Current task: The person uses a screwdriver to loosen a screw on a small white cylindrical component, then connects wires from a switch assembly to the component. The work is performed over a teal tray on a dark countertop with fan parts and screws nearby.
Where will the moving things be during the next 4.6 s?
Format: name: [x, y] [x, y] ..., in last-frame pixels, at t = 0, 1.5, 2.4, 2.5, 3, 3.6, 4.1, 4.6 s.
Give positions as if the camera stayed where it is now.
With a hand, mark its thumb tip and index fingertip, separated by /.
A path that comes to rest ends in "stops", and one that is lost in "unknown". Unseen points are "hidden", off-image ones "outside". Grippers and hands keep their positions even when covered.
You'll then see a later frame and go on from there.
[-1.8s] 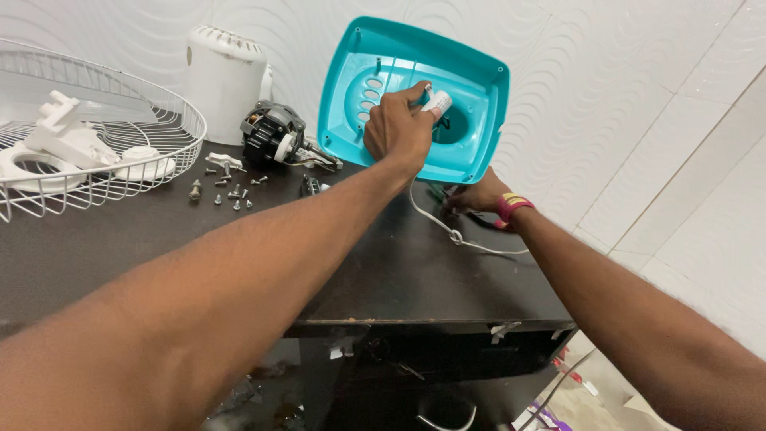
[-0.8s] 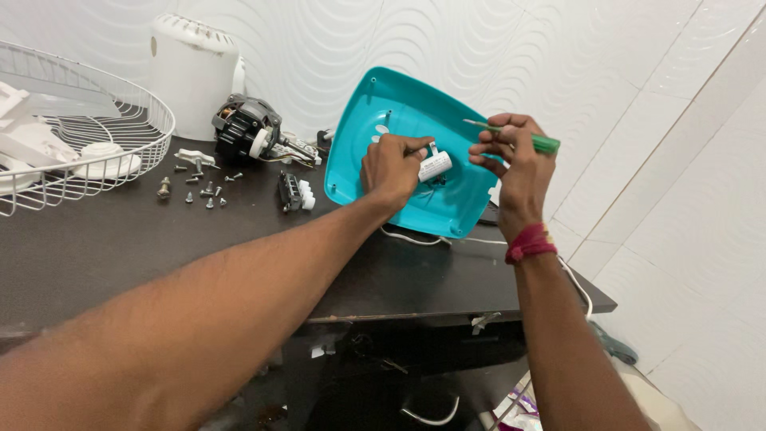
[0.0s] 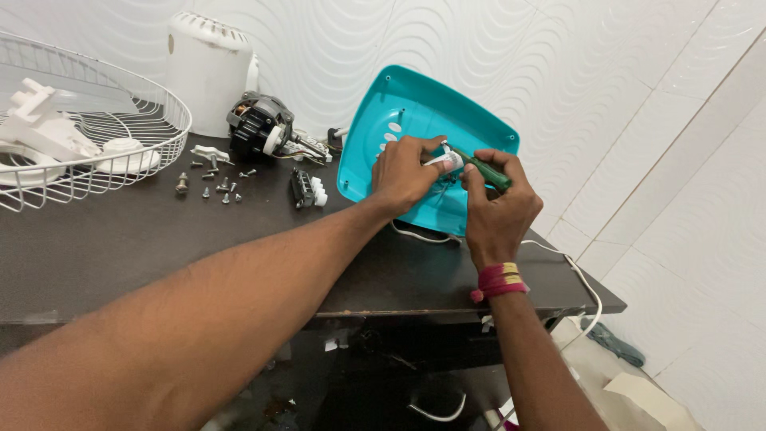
green-handled screwdriver: [479, 168] [480, 155] [482, 143] [482, 142] [481, 145] [481, 142] [477, 146] [480, 149]
right hand: [471, 163]/[477, 157] [470, 146]/[476, 135] [464, 133]/[485, 133] [465, 131]/[485, 127] [492, 146]/[512, 105] [496, 139]/[506, 112] [457, 140]/[476, 136] [478, 133]/[484, 133]

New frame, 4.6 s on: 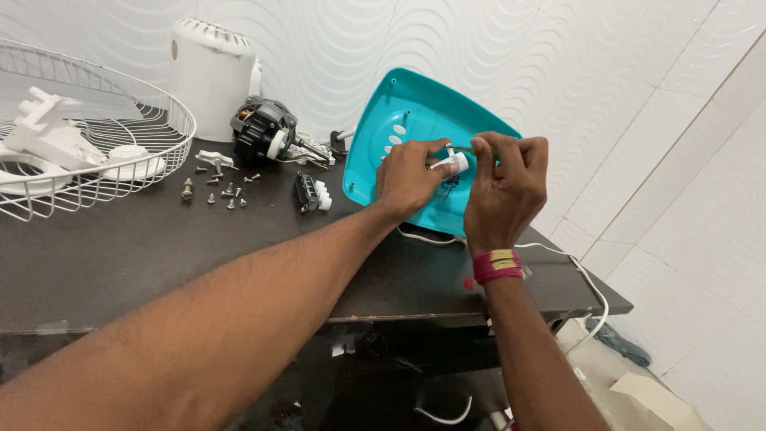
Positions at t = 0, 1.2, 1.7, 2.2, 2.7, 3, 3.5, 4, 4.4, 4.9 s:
teal plastic fan base: [431, 153] [430, 151] [429, 151] [430, 153] [430, 151] [428, 152] [425, 152] [432, 152] [439, 157] [445, 160]
green-handled screwdriver: [478, 151] [478, 139] [478, 139] [485, 149] [481, 154] [500, 163] [492, 156] [471, 164] [479, 165] [484, 180]
left hand: [460, 166]/[447, 140] [460, 165]/[447, 137] [459, 165]/[448, 139] [459, 166]/[444, 138] [461, 167]/[444, 138] [458, 172]/[440, 133] [385, 111]/[349, 76] [396, 127]/[381, 134] [416, 150]/[385, 155] [415, 163]/[388, 156]
right hand: [476, 136]/[481, 135] [490, 139]/[512, 101] [488, 138]/[499, 109] [470, 140]/[491, 155] [477, 139]/[501, 141] [505, 139]/[521, 168] [489, 155]/[501, 173] [445, 167]/[458, 166] [454, 171]/[472, 158] [489, 180]/[485, 178]

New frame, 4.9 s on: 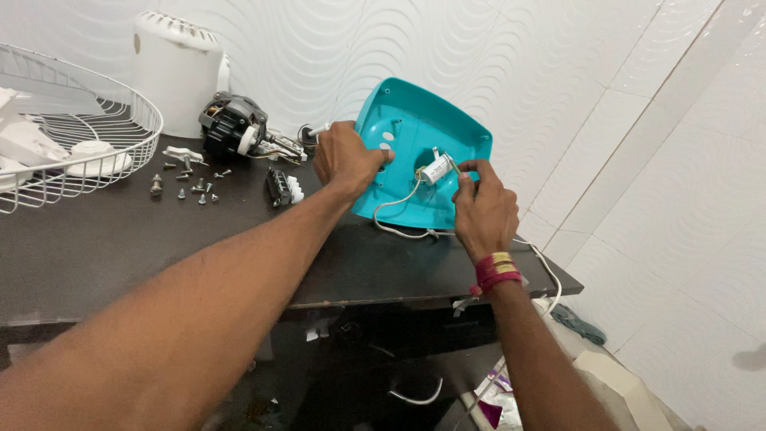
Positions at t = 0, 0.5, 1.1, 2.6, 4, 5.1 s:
green-handled screwdriver: [460, 174] [458, 170] [460, 159] [482, 185] [463, 248] [463, 248]
left hand: [393, 157]/[366, 150] [387, 154]/[370, 150] [387, 154]/[371, 151] [388, 155]/[367, 149] [422, 167]/[420, 168] [415, 171]/[425, 168]
right hand: [465, 173]/[461, 171] [466, 166]/[456, 171] [455, 157]/[460, 160] [470, 171]/[477, 188] [439, 193]/[433, 176] [442, 182]/[440, 174]

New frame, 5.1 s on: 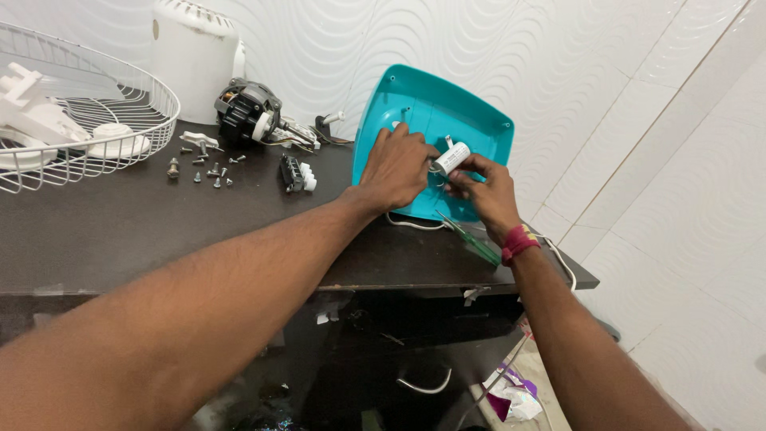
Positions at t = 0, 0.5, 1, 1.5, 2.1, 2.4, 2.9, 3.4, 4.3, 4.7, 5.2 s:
bundle of thin colored wires: hidden hidden [432, 149] [433, 153] [439, 154] [434, 152] [434, 157] [431, 141] [437, 134] stops
left hand: [425, 161]/[435, 159] [428, 155]/[421, 156] [425, 157]/[419, 156] [425, 144]/[427, 148] [434, 160]/[423, 160] [423, 155]/[415, 152] [423, 141]/[415, 133] [416, 111]/[415, 109] [427, 114]/[423, 108] [435, 147]/[433, 133] [414, 132]/[411, 104]
right hand: [452, 173]/[450, 165] [454, 172]/[457, 154] [454, 152]/[441, 154] [454, 152]/[446, 155] [454, 153]/[444, 153] [450, 150]/[440, 151] [446, 148]/[440, 151] [447, 146]/[437, 149] [451, 134]/[447, 143] [445, 145]/[449, 135] [448, 139]/[454, 138]

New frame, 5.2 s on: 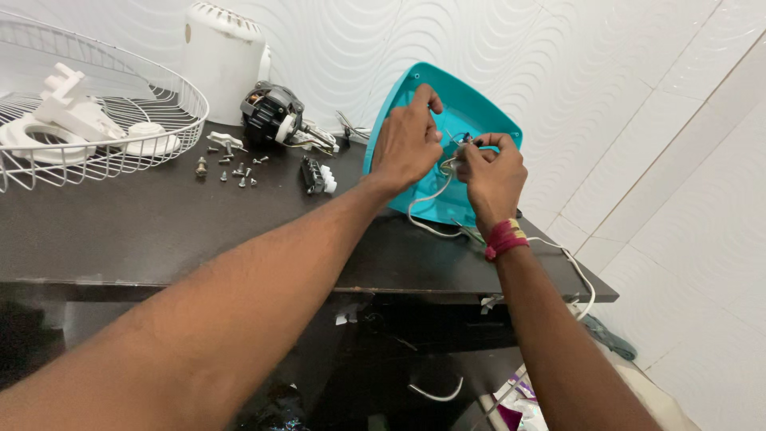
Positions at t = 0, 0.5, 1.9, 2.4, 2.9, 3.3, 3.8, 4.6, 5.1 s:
white power cord: [462, 231] [462, 231] [434, 239] [432, 238] [460, 248] [460, 250] [457, 248] [453, 242] [449, 238]
left hand: [435, 137]/[434, 109] [437, 143]/[438, 121] [439, 146]/[444, 139] [433, 145]/[436, 142] [454, 170]/[451, 154] [448, 163]/[448, 153] [427, 179]/[429, 149] [431, 177]/[429, 160] [415, 160]/[411, 149]
right hand: [468, 145]/[475, 144] [471, 139]/[475, 138] [470, 169]/[467, 175] [463, 167]/[460, 174] [465, 176]/[460, 181] [478, 184]/[471, 186] [481, 156]/[463, 178] [472, 145]/[467, 145] [484, 151]/[481, 150]

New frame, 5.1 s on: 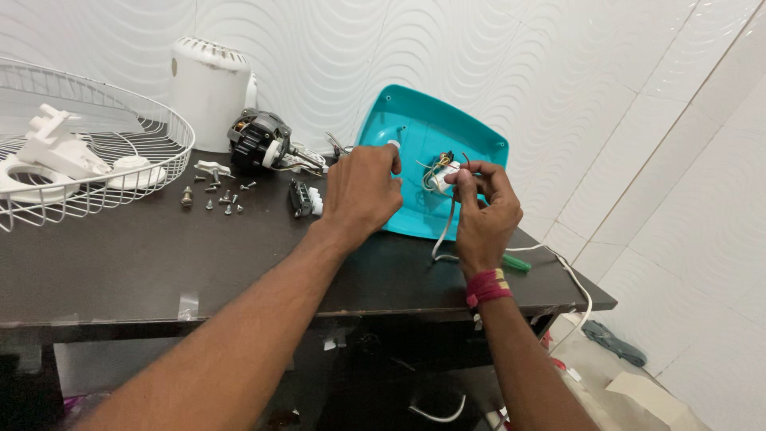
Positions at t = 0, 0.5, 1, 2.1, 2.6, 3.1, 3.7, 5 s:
black switch assembly with white buttons: [304, 200] [304, 200] [304, 200] [304, 200] [304, 200] [304, 200] [304, 200] [301, 171]
left hand: [398, 181]/[394, 170] [431, 174]/[428, 168] [403, 162]/[398, 158] [414, 180]/[413, 175] [420, 173]/[415, 178] [413, 176]/[408, 171] [327, 137]/[326, 137] [298, 158]/[288, 176]
right hand: [464, 168]/[462, 167] [434, 178]/[432, 175] [440, 177]/[439, 176] [436, 180]/[432, 179] [440, 180]/[435, 182] [420, 174]/[424, 176] [419, 173]/[432, 165] [423, 181]/[419, 175]

